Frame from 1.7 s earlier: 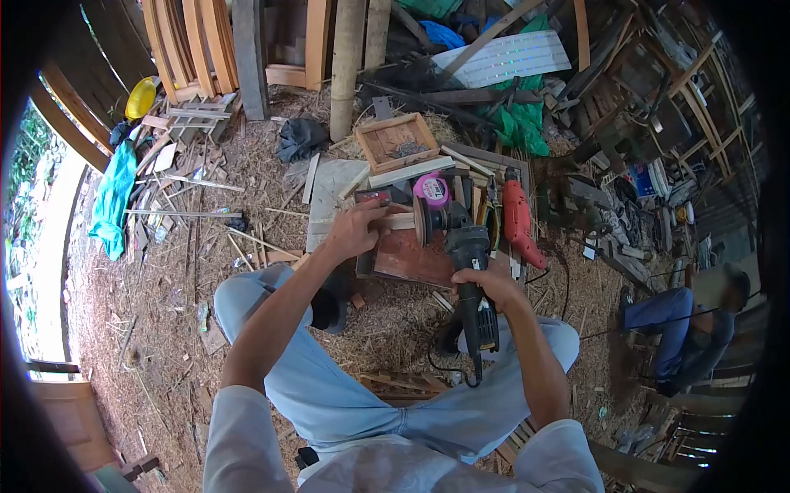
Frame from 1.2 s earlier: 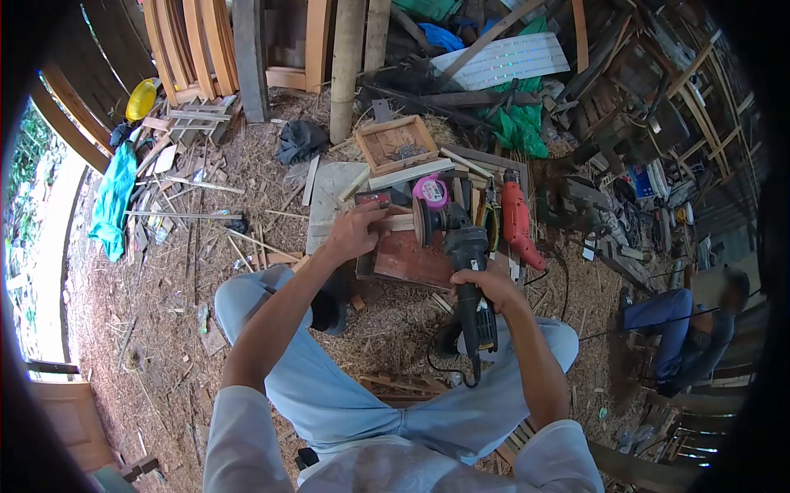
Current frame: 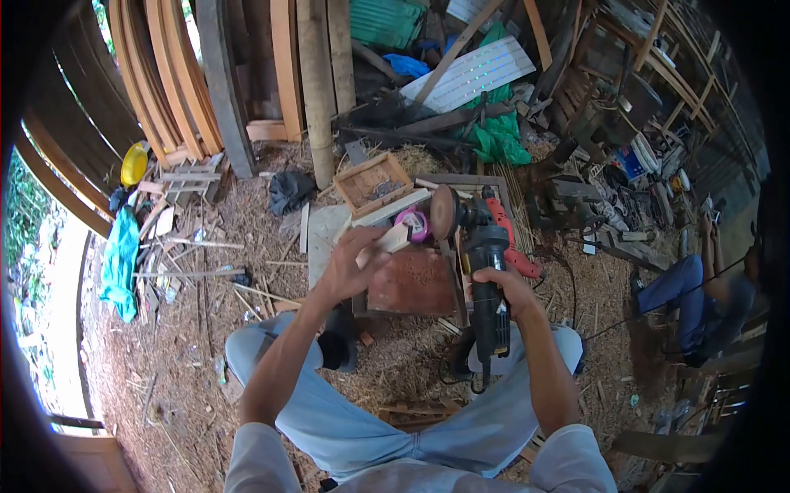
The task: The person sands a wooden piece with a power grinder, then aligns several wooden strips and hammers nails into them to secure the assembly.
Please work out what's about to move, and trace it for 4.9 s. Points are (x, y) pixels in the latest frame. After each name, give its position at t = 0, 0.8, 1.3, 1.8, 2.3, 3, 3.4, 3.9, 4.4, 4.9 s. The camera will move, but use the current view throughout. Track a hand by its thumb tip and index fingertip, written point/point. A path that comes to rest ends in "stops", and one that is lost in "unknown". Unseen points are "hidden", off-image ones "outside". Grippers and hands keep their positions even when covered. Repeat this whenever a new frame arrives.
black angle grinder: (485, 263) (492, 262) (475, 276) (466, 278) (472, 277) (462, 283) stops
pale wooden strip: (383, 245) (380, 254) (353, 243) (369, 264) (358, 247) (357, 252) stops
left hand: (382, 252)/(384, 226) (370, 229)/(392, 223) (338, 233)/(340, 230) (337, 239)/(345, 242) (340, 242)/(343, 240) (340, 247)/(341, 242) stops
right hand: (477, 271)/(474, 269) (483, 274)/(481, 270) (466, 285)/(466, 285) (456, 289)/(457, 290) (462, 289)/(463, 285) (452, 294)/(451, 297) stops

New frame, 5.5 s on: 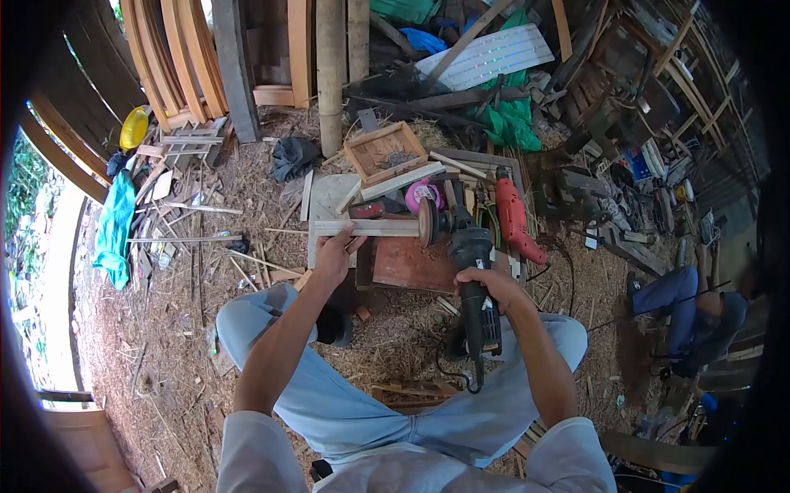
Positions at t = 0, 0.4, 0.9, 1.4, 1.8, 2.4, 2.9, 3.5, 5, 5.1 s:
black angle grinder: (472, 261) (485, 254) (500, 250) (499, 249) (490, 249) (457, 244) (426, 250) (458, 238) (466, 230) (475, 226)
pale wooden strip: (367, 228) (369, 223) (405, 220) (384, 228) (387, 228) (357, 236) (351, 241) (360, 235) stops
left hand: (349, 221)/(347, 213) (353, 192)/(352, 190) (399, 226)/(408, 204) (365, 246)/(358, 230) (366, 241)/(365, 221) (341, 247)/(335, 232) stops
right hand: (461, 271)/(461, 275) (473, 268)/(472, 262) (489, 261)/(491, 251) (486, 261)/(488, 249) (476, 263)/(489, 240) (451, 266)/(477, 229) (423, 277)/(452, 232) (449, 266)/(486, 225) (465, 256)/(490, 220) (476, 252)/(500, 214)

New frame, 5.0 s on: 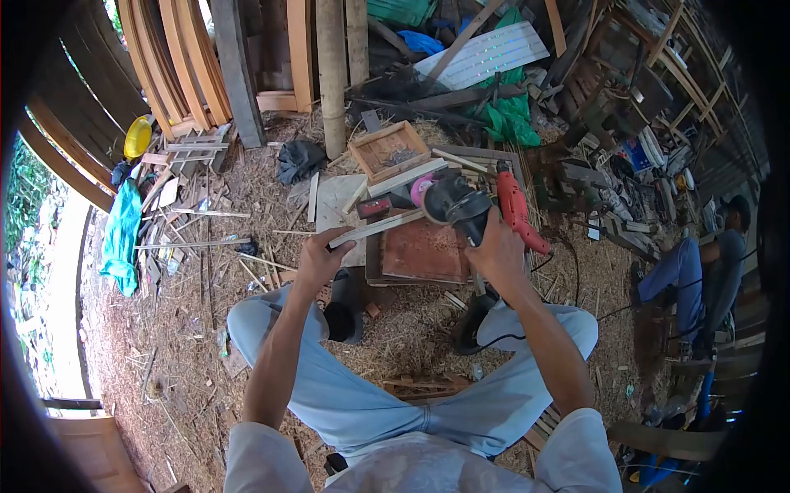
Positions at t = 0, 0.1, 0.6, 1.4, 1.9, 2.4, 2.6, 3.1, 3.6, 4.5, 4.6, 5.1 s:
black angle grinder: (470, 219) (479, 215) (515, 222) (487, 225) (437, 232) (454, 231) (438, 238) (471, 223) (460, 228) (516, 212) stops
pale wooden strip: (377, 227) (375, 226) (384, 230) (387, 235) (376, 243) (383, 239) (377, 245) (387, 236) (390, 236) (426, 189) (422, 185) (394, 195)
left hand: (351, 243)/(349, 227) (349, 241)/(347, 224) (412, 194)/(411, 182) (369, 256)/(365, 245) (365, 260)/(352, 252) (369, 259)/(358, 254) (368, 259)/(360, 254) (370, 258)/(360, 256) (375, 256)/(369, 249) (412, 207)/(414, 211) (415, 202)/(416, 202) (400, 190)/(406, 185)
right hand: (470, 245)/(493, 209) (481, 241)/(502, 203) (501, 234)/(517, 213) (476, 245)/(502, 214) (439, 259)/(460, 214) (454, 255)/(478, 216) (440, 266)/(465, 222) (474, 246)/(493, 212) (464, 252)/(484, 212) (504, 208)/(508, 206) (504, 207)/(507, 206) (501, 216)/(507, 209)

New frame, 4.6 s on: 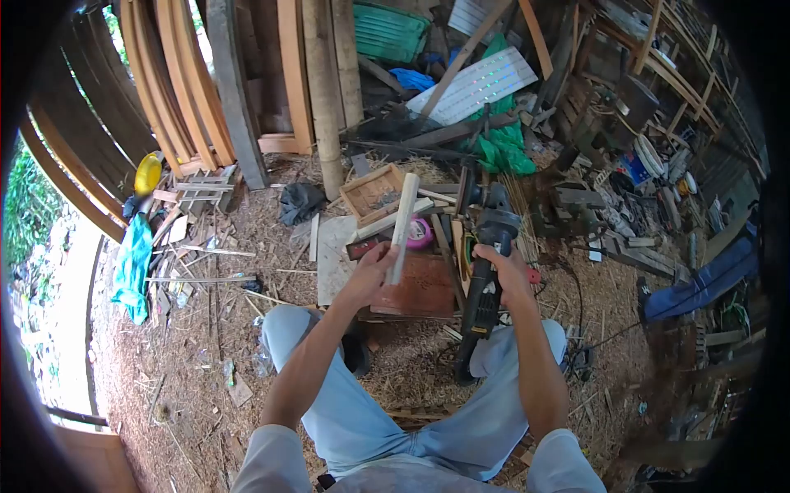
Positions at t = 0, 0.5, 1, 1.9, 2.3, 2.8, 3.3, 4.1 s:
black angle grinder: (494, 245) (490, 249) (486, 258) (412, 279) (442, 260) (417, 280) (445, 262) (482, 235)
pale wooden strip: (402, 227) (375, 239) (367, 246) (363, 283) (375, 272) (364, 280) (377, 272) (381, 274)
left hand: (396, 244)/(399, 244) (379, 234)/(387, 228) (349, 239)/(355, 237) (344, 283)/(347, 291) (344, 287)/(345, 290) (348, 280)/(347, 286) (347, 287)/(343, 289) (358, 291)/(353, 291)
right hand: (479, 244)/(484, 242) (476, 253)/(485, 245) (472, 261)/(481, 249) (423, 305)/(436, 261) (450, 289)/(461, 247) (423, 304)/(441, 265) (452, 287)/(469, 247) (478, 265)/(502, 232)

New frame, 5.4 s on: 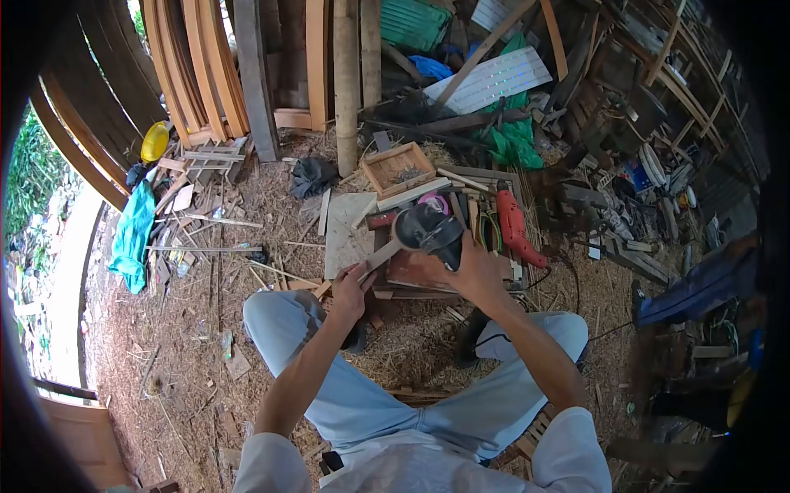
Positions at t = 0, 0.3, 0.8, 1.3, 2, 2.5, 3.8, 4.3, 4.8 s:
black angle grinder: (442, 239) (424, 247) (458, 225) (452, 232) (454, 224) (441, 245) (542, 227) (573, 231) (613, 259)
pale wooden strip: (385, 253) (379, 261) (391, 248) (390, 247) (391, 243) (385, 248) (416, 229) stops
left hand: (360, 259)/(360, 260) (365, 261)/(366, 261) (364, 260)/(366, 259) (365, 256)/(363, 257) (365, 253)/(361, 254) (369, 250)/(368, 252) (517, 292)/(507, 254) (546, 280)/(535, 285) (593, 293)/(586, 282)
right hand: (440, 265)/(467, 231) (427, 271)/(452, 236) (464, 251)/(481, 217) (456, 259)/(477, 222) (461, 250)/(479, 212) (451, 273)/(469, 233) (531, 211)/(528, 216) (563, 221)/(569, 222) (607, 255)/(606, 260)

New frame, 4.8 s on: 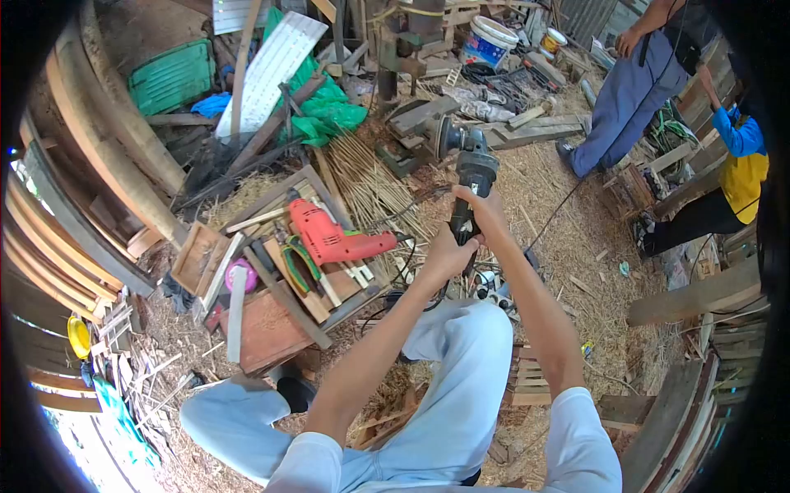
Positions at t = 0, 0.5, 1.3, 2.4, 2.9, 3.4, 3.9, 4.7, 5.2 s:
black angle grinder: (473, 181) (455, 233) (446, 246) (415, 269) stops
pale wooden strip: (236, 313) (236, 313) (236, 313) (236, 313) (236, 314) (234, 290) (256, 270) (257, 296) (276, 313)
pale wooden strip: (223, 270) (223, 270) (223, 270) (223, 270) (223, 270) (223, 270) (228, 262) (218, 314) (227, 338)
left hand: (472, 238)/(458, 229) (454, 270)/(433, 259) (439, 273)/(427, 257) (259, 254)/(255, 246) (241, 300)/(232, 293) (221, 280)/(226, 279) (217, 284)/(215, 273) (201, 322)/(222, 318) (217, 342)/(234, 334)
right hand: (457, 187)/(465, 187) (445, 236)/(452, 242) (438, 244)/(443, 252) (297, 238)/(294, 225) (250, 297)/(252, 287) (236, 298)/(241, 290) (259, 270)/(264, 259) (258, 284)/(256, 289) (275, 302)/(264, 299)

